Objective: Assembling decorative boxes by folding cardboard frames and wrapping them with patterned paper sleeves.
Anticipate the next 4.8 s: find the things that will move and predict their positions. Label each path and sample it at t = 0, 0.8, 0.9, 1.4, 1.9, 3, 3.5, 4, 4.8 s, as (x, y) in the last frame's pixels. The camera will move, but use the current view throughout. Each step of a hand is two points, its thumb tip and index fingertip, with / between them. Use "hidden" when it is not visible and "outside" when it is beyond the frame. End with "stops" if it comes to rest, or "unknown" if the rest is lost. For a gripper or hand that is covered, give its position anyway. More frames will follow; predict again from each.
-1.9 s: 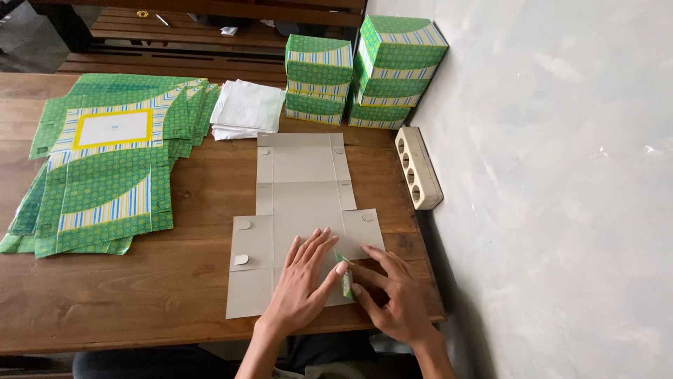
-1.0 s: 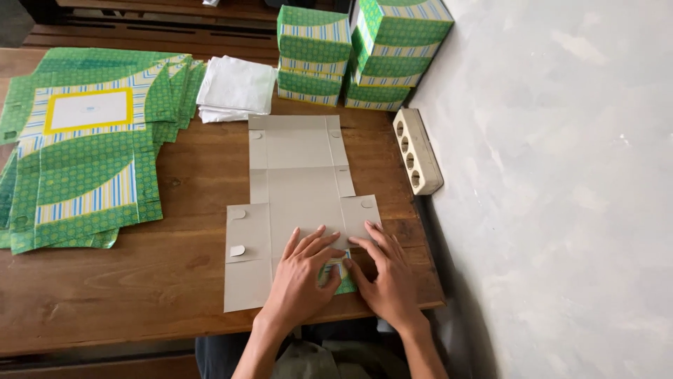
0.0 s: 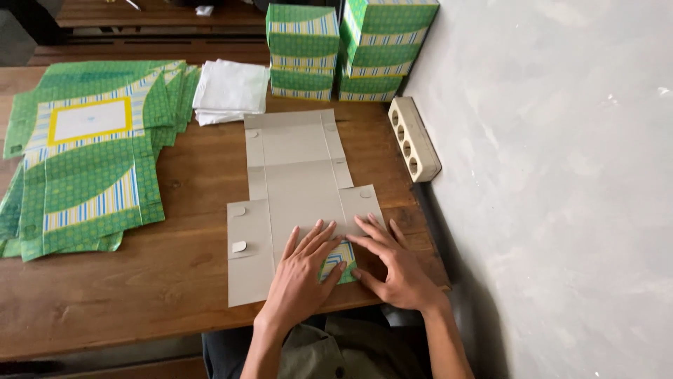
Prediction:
left hand: (345, 264)/(343, 236) (345, 266)/(343, 235) (345, 265)/(342, 237) (286, 266)/(258, 245) (281, 293)/(218, 272) (277, 252)/(278, 238) (272, 260)/(271, 229) (283, 292)/(271, 229) (281, 263)/(268, 226)
right hand: (351, 272)/(344, 236) (346, 230)/(345, 226) (346, 234)/(343, 224) (347, 268)/(336, 238) (324, 270)/(293, 240) (299, 283)/(289, 256) stops

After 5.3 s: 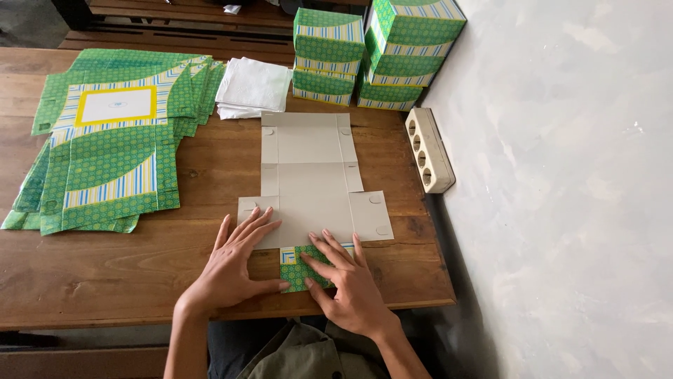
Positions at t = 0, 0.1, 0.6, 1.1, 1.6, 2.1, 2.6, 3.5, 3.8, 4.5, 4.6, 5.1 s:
green patterned cardboard box blank with grey inside: (313, 197) (313, 197) (314, 196) (312, 194) (309, 192) (315, 196) (321, 187) (326, 193) (322, 192) (313, 195) stops
left hand: (290, 286)/(283, 223) (291, 273)/(278, 220) (289, 263)/(284, 223) (283, 260)/(292, 231) (262, 245)/(290, 231) (273, 235)/(252, 221) (312, 266)/(293, 210) (332, 247)/(350, 225) (331, 244)/(346, 220) (322, 254)/(335, 225) stops
right hand: (304, 280)/(299, 253) (304, 280)/(298, 253) (304, 280)/(299, 254) (353, 273)/(317, 236) (375, 243)/(370, 238) (369, 232)/(370, 223) (369, 234)/(373, 234) (357, 237)/(355, 217) (351, 250)/(350, 220) (345, 224)/(346, 208) (345, 234)/(350, 208) (346, 245)/(354, 218)

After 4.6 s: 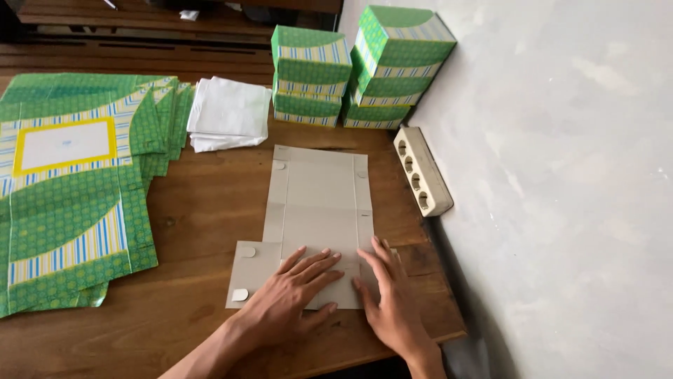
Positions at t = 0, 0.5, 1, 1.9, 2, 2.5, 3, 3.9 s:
left hand: (338, 306)/(343, 271) (339, 307)/(345, 272) (338, 309)/(344, 274) (298, 262)/(304, 219) (297, 259)/(305, 216) (284, 258)/(290, 231) (288, 313)/(288, 235) (288, 276)/(284, 229)
right hand: (357, 282)/(358, 251) (358, 294)/(363, 261) (356, 265)/(361, 235) (329, 295)/(316, 255) (315, 290)/(308, 257) (301, 302)/(292, 269) stops

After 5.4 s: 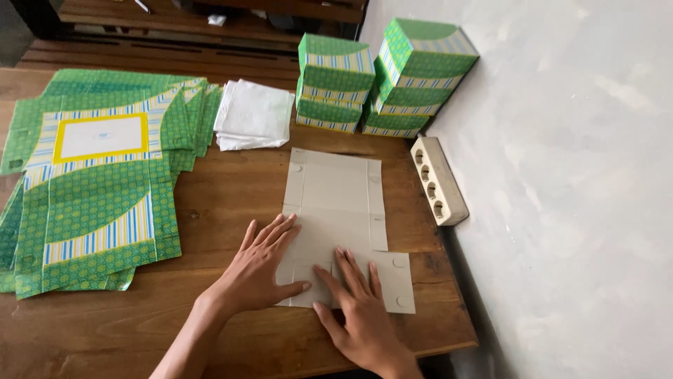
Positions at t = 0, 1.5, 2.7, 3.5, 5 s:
green patterned cardboard box blank with grey inside: (334, 242) (327, 293) (333, 302) (321, 316) (316, 306)
left hand: (309, 286)/(299, 227) outside/(387, 343) (324, 347)/(327, 304) (340, 346)/(345, 291) (366, 339)/(326, 274)
right hand: (314, 303)/(315, 267) (454, 266)/(418, 258) (394, 302)/(386, 308) (365, 327)/(351, 316) (365, 311)/(374, 267)

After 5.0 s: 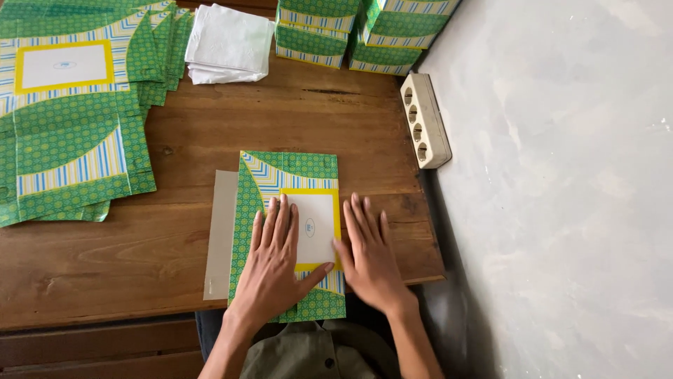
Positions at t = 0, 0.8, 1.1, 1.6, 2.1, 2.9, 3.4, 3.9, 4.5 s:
green patterned cardboard box blank with grey inside: (286, 235) (288, 232) (288, 234) (287, 234) (286, 235) (284, 238) (286, 237) (287, 238) (302, 237)
left hand: (333, 265)/(295, 204) (329, 257)/(298, 203) (324, 248)/(292, 203) (301, 242)/(240, 196) (284, 244)/(226, 193) (275, 219)/(244, 166) (273, 220)/(250, 152) (275, 218)/(247, 154) (279, 144)/(274, 163)
right hand: (334, 241)/(346, 200) (332, 208)/(340, 173) (334, 198)/(342, 166) (332, 246)/(341, 201) (332, 202)/(339, 172) (330, 203)/(337, 174) (332, 198)/(338, 172) (333, 192)/(337, 171) (342, 194)/(339, 173)

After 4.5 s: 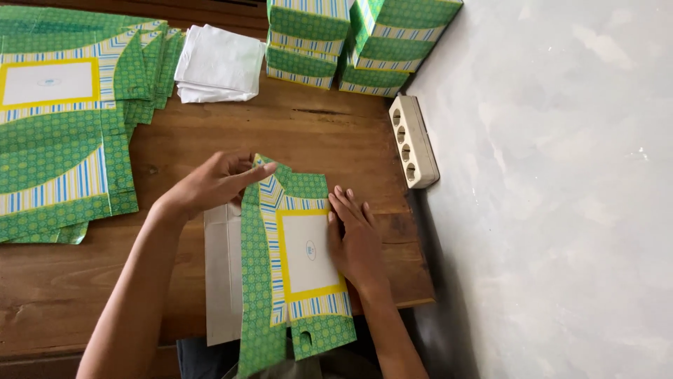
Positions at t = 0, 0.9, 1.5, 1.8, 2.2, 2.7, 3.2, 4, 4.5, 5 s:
green patterned cardboard box blank with grey inside: (289, 261) (328, 263) (327, 258) (321, 257) (323, 254) (313, 252) (308, 247) (310, 247) (306, 246) (299, 240)
left hand: (268, 167)/(263, 186) (331, 232)/(345, 211) (330, 269)/(341, 210) (312, 229)/(321, 190) (317, 235)/(320, 189) (310, 252)/(299, 173) (307, 248)/(291, 186) (286, 250)/(283, 181) (231, 284)/(170, 236) (179, 300)/(170, 239)
right hand: (331, 216)/(328, 195) (399, 219)/(390, 206) (395, 283)/(393, 256) (311, 263)/(319, 226) (324, 280)/(336, 239) (328, 272)/(328, 235) (321, 257)/(325, 220) (312, 271)/(325, 230) (312, 269)/(322, 228) (308, 262)/(297, 226)

